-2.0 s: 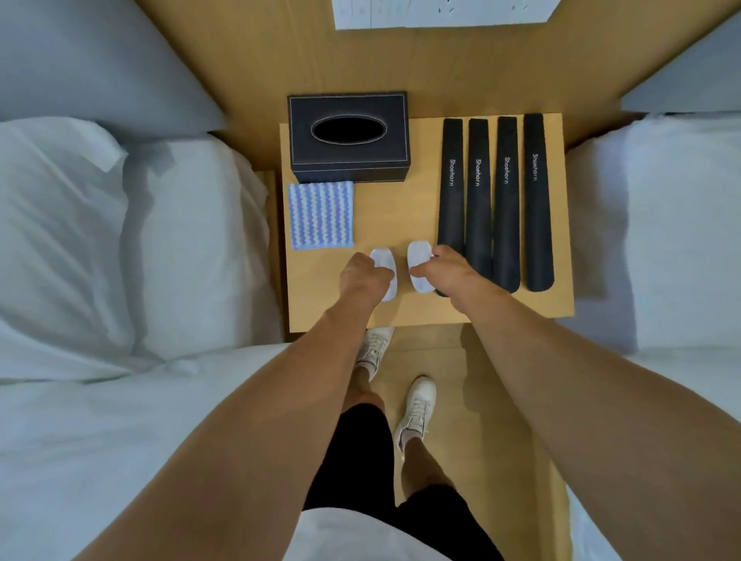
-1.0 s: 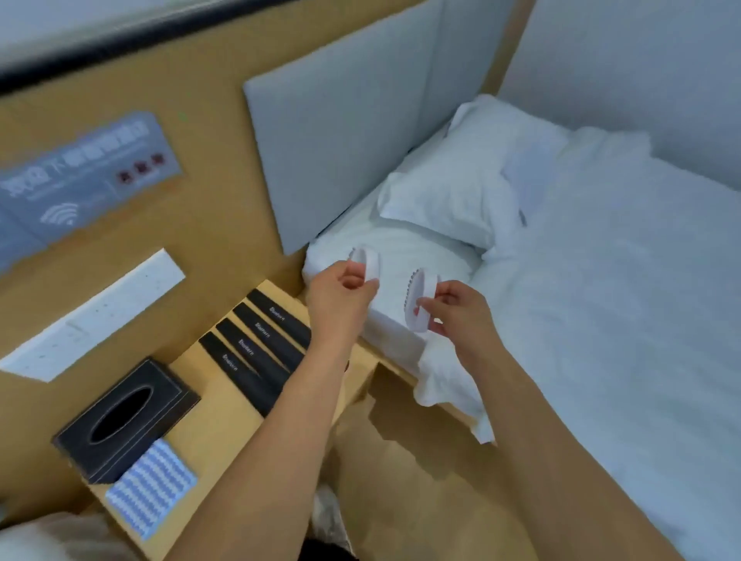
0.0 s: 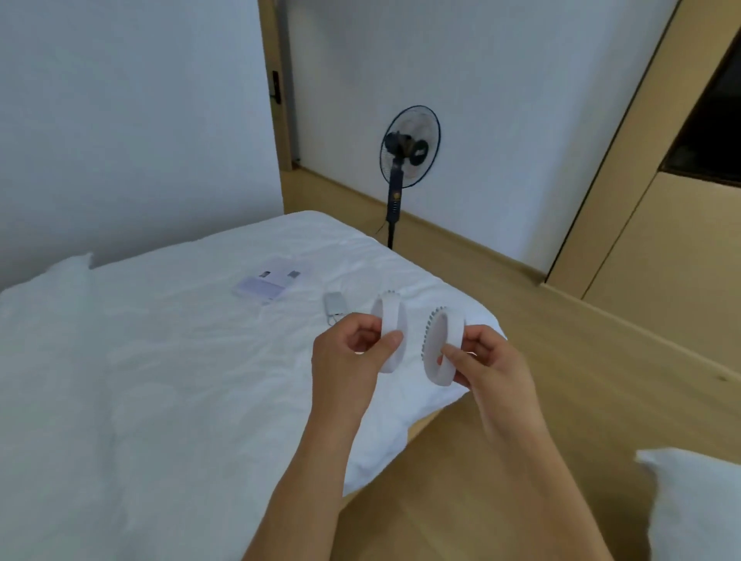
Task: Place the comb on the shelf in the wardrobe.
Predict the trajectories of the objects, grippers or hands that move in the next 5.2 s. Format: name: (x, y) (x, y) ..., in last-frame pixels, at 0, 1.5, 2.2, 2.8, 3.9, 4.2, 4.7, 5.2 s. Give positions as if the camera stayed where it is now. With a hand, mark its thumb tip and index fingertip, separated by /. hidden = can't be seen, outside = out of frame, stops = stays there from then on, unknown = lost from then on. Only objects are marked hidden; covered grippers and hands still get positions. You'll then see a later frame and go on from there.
white oval brush comb: (390, 331) (673, 215) (675, 173) (629, 150) (535, 117) (508, 118) (474, 107) (445, 106)
white oval brush comb: (442, 345) (708, 228) (707, 180) (646, 155) (541, 120) (514, 118) (479, 106) (450, 106)
left hand: (399, 336)/(390, 332) (676, 212)/(674, 212) (675, 171)/(675, 171) (629, 150)/(629, 149) (535, 118)/(535, 117) (509, 118)/(507, 117) (475, 107)/(473, 106) (446, 106)/(444, 105)
right hand: (447, 349)/(448, 340) (710, 230)/(713, 221) (709, 182)/(710, 176) (647, 157)/(649, 152) (542, 121)/(542, 118) (515, 119)/(514, 117) (480, 107)/(479, 105) (450, 107)/(449, 105)

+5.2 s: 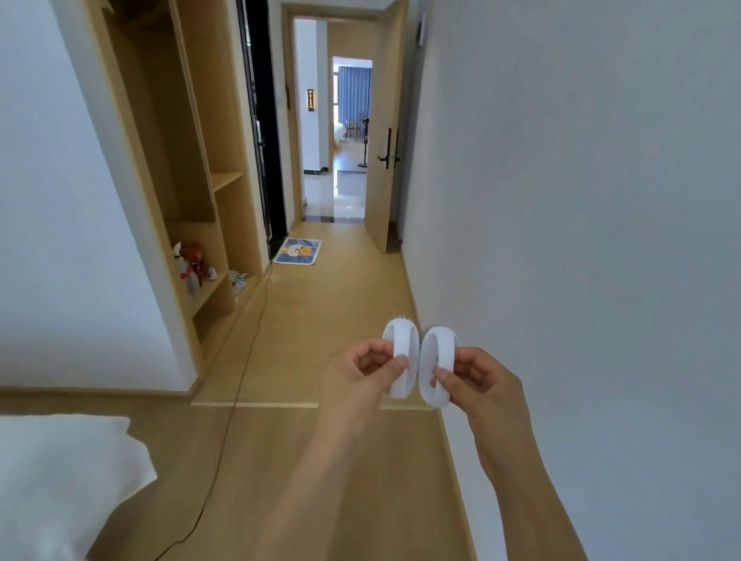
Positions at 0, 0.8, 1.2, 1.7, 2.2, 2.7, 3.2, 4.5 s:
white oval brush comb: (402, 357) (361, 214) (350, 177) (341, 169) (318, 151) (294, 148) (268, 145) (194, 148)
white oval brush comb: (437, 365) (378, 223) (361, 185) (350, 177) (327, 157) (299, 155) (271, 149) (211, 146)
left hand: (404, 359)/(400, 353) (363, 221)/(362, 219) (350, 183)/(348, 181) (340, 175)/(339, 174) (318, 156)/(317, 154) (294, 153)/(292, 151) (268, 149)/(265, 147) (191, 147)/(189, 147)
right hand: (438, 372)/(437, 359) (380, 225)/(379, 218) (362, 187)/(361, 181) (351, 178)/(350, 173) (328, 158)/(327, 155) (300, 156)/(298, 152) (272, 151)/(270, 147) (210, 149)/(210, 142)

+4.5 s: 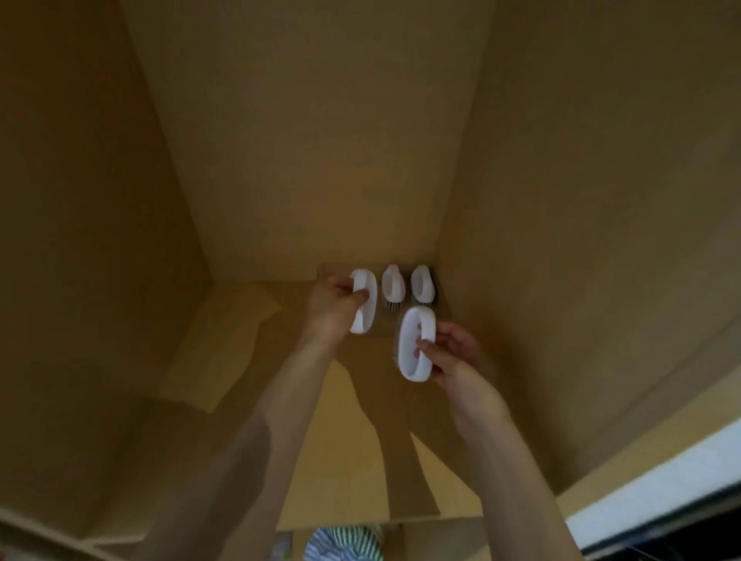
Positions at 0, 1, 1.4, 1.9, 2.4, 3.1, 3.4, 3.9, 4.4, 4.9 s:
white oval brush comb: (364, 301) (371, 286) stops
white oval brush comb: (416, 344) (425, 314) (409, 301) (378, 302) (362, 288) (340, 291) stops
left hand: (366, 290)/(360, 287) (370, 280)/(362, 284) (384, 292)/(389, 249) (384, 333)/(375, 263) (363, 321)/(359, 258) (340, 308)/(340, 267) (339, 301)/(341, 259) (350, 294)/(357, 257) (343, 284)/(340, 250) (275, 424)/(243, 352)
right hand: (416, 344)/(418, 326) (430, 314)/(427, 298) (415, 298)/(413, 280) (386, 300)/(379, 280) (401, 300)/(397, 283) (405, 302)/(399, 290) (400, 298)/(396, 286) (400, 296)/(398, 286) (393, 318)/(394, 297) (334, 424)/(336, 370)

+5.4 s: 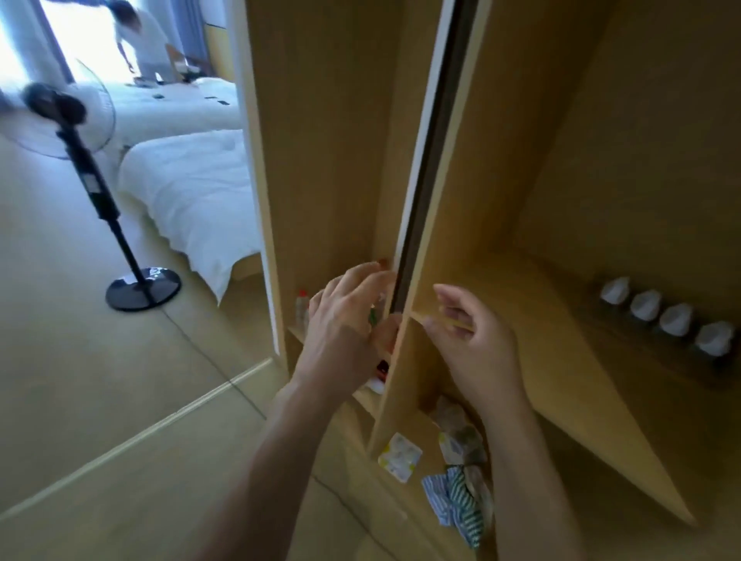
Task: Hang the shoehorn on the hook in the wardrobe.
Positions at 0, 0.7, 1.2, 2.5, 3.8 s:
left hand: (397, 314)/(397, 272) outside outside outside outside
right hand: (426, 314)/(435, 281) outside outside outside outside

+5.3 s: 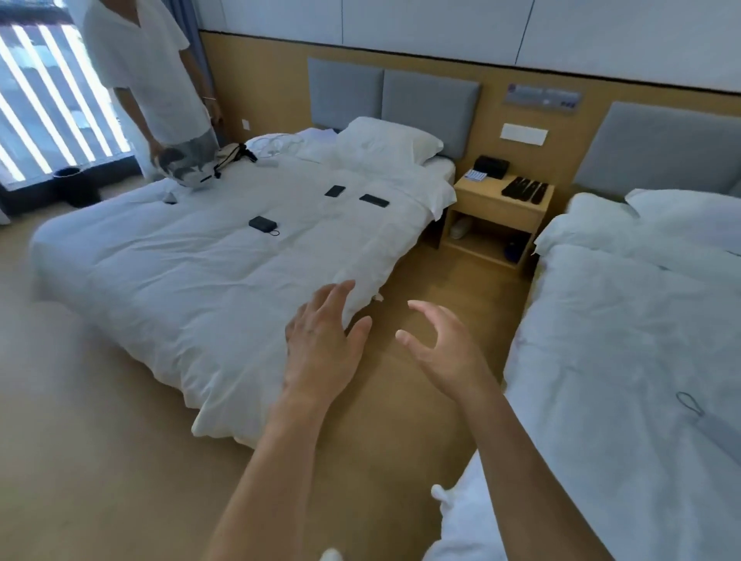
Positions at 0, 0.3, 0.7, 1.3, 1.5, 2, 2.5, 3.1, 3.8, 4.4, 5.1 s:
long black shoehorn: (512, 186) (512, 186) (512, 186) (512, 186) (512, 186) (512, 186) (512, 186) (512, 186) (512, 186) (509, 187) (559, 147)
long black shoehorn: (540, 193) (540, 193) (540, 193) (540, 193) (540, 193) (540, 193) (540, 193) (540, 193) (540, 193) (539, 194) (587, 154)
left hand: (367, 313)/(352, 275) (411, 246)/(406, 221) (431, 193)/(427, 175) (479, 145)/(476, 133) (492, 134)/(491, 123) (509, 123)/(511, 115) (526, 117)/(525, 109) (529, 140)/(527, 135) (513, 179)/(505, 180) (508, 187)/(504, 188) (552, 148)/(551, 149)
right hand: (397, 328)/(408, 297) (424, 264)/(440, 246) (440, 201)/(451, 190) (475, 159)/(484, 153) (492, 148)/(503, 143) (517, 135)/(529, 131) (540, 123)/(548, 119) (550, 146)/(555, 147) (537, 186)/(543, 190) (539, 195)/(540, 196) (578, 157)/(586, 156)

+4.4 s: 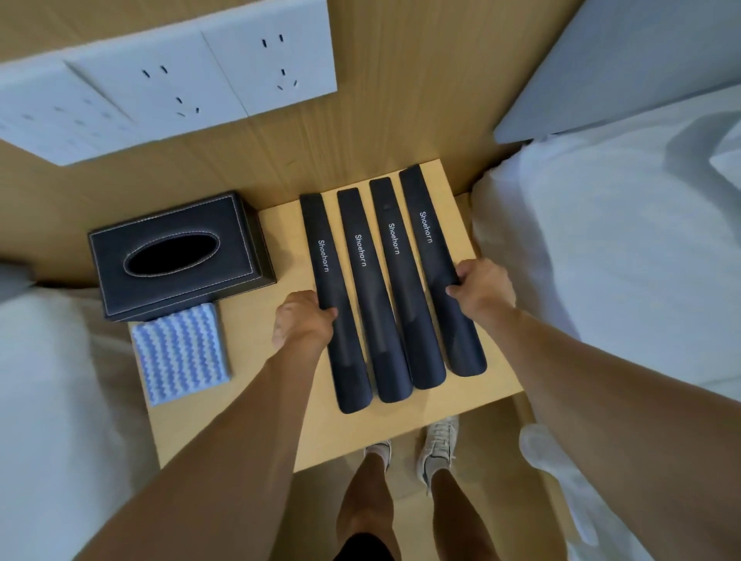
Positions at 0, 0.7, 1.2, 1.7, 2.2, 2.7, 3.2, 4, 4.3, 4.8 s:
long black shoehorn: (331, 298) (510, 147) hidden hidden hidden hidden hidden hidden hidden hidden
long black shoehorn: (440, 271) (726, 172) hidden hidden hidden hidden hidden hidden hidden hidden
left hand: (333, 308)/(320, 311) (474, 184)/(464, 192) unknown
right hand: (450, 287)/(454, 284) (691, 245)/(714, 189) unknown

